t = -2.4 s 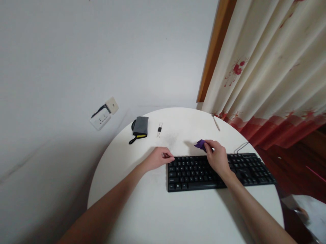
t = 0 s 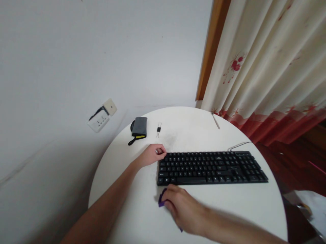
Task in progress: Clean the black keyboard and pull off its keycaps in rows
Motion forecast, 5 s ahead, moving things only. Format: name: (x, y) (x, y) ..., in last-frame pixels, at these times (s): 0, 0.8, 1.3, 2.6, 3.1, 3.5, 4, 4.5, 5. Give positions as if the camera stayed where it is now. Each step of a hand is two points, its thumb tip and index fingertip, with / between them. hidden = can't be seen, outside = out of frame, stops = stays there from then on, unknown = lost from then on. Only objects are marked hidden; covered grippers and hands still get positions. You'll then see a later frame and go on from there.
purple cleaning cloth: (162, 200) (192, 158) (198, 152) (197, 150) (170, 176) (204, 148) (195, 152) (161, 200) (198, 149)
right hand: (169, 204)/(161, 208) (185, 165)/(181, 167) (204, 143)/(201, 147) (202, 148)/(200, 149) (166, 192)/(158, 193) (210, 139)/(207, 140) (187, 157)/(183, 156) (167, 192)/(161, 195) (201, 149)/(198, 149)

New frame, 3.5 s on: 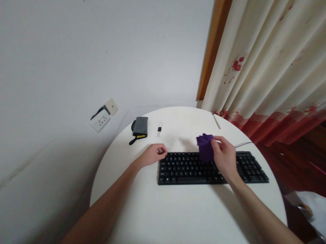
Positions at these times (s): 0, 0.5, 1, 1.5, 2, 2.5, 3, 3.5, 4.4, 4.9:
purple cleaning cloth: (205, 148) (195, 152) (162, 199) (199, 148) (169, 207) (212, 154) (195, 153) (185, 160) (202, 151) (174, 180)
right hand: (212, 139)/(208, 139) (188, 157)/(183, 156) (168, 192)/(162, 195) (202, 149)/(199, 149) (167, 198)/(163, 204) (212, 142)/(211, 141) (197, 155)/(194, 157) (187, 166)/(183, 168) (206, 151)/(204, 154) (178, 182)/(175, 185)

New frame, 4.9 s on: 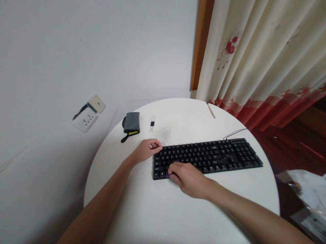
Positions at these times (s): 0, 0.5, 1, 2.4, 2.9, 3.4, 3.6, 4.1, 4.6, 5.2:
purple cleaning cloth: (168, 174) (207, 133) (191, 142) (192, 142) (206, 140) (194, 143) (203, 141) (208, 142) (210, 132) (167, 178)
black keyboard: (207, 157) (200, 157) (199, 157) (198, 160) stops
left hand: (162, 148)/(160, 149) (154, 147)/(154, 148) stops
right hand: (172, 176)/(170, 179) (210, 127)/(206, 130) (194, 140)/(191, 144) (195, 140)/(192, 143) (209, 137)/(207, 140) (198, 140)/(196, 142) (206, 138)/(204, 141) (210, 138)/(209, 142) (212, 129)/(210, 132) (172, 179)/(168, 182)

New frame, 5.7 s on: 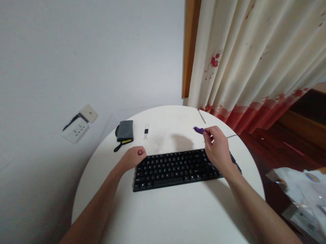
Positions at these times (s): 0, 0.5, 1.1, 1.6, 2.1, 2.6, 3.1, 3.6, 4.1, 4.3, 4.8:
purple cleaning cloth: (199, 130) (195, 148) (211, 165) (215, 185) (222, 178) (237, 163) (209, 162) (268, 156) (229, 159) (229, 164) (221, 166)
right hand: (205, 133)/(201, 134) (199, 148)/(199, 153) (210, 172)/(207, 177) (221, 190)/(217, 196) (227, 184)/(224, 181) (249, 161)/(244, 159) (204, 169)/(198, 162) (279, 157)/(275, 154) (227, 164)/(222, 157) (225, 167)/(219, 159) (221, 169)/(214, 162)

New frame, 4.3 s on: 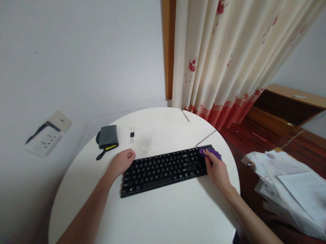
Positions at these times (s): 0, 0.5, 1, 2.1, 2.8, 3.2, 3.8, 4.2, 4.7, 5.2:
purple cleaning cloth: (210, 154) (204, 156) hidden hidden (205, 150) (205, 150) (200, 155) (196, 159) (196, 159) (216, 146)
right hand: (207, 157)/(203, 151) (204, 159)/(198, 155) (195, 159)/(192, 158) (197, 159)/(191, 161) (194, 159)/(192, 161) (193, 159)/(192, 161) (192, 159)/(194, 161) (193, 158)/(194, 159) (192, 158)/(194, 159) (212, 147)/(210, 142)

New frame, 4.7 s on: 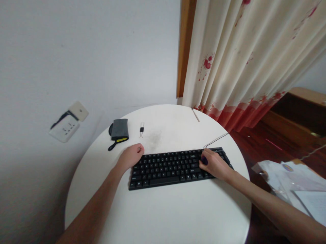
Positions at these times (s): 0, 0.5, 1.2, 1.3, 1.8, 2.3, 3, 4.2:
purple cleaning cloth: (205, 161) (228, 150) (228, 166) (221, 177) (219, 152) (235, 172) (212, 152) hidden
right hand: (201, 160)/(202, 161) (223, 150)/(221, 145) (222, 175)/(214, 167) (222, 185)/(213, 176) (221, 152)/(217, 147) (239, 177)/(235, 171) (217, 155)/(210, 153) (202, 163)/(204, 161)

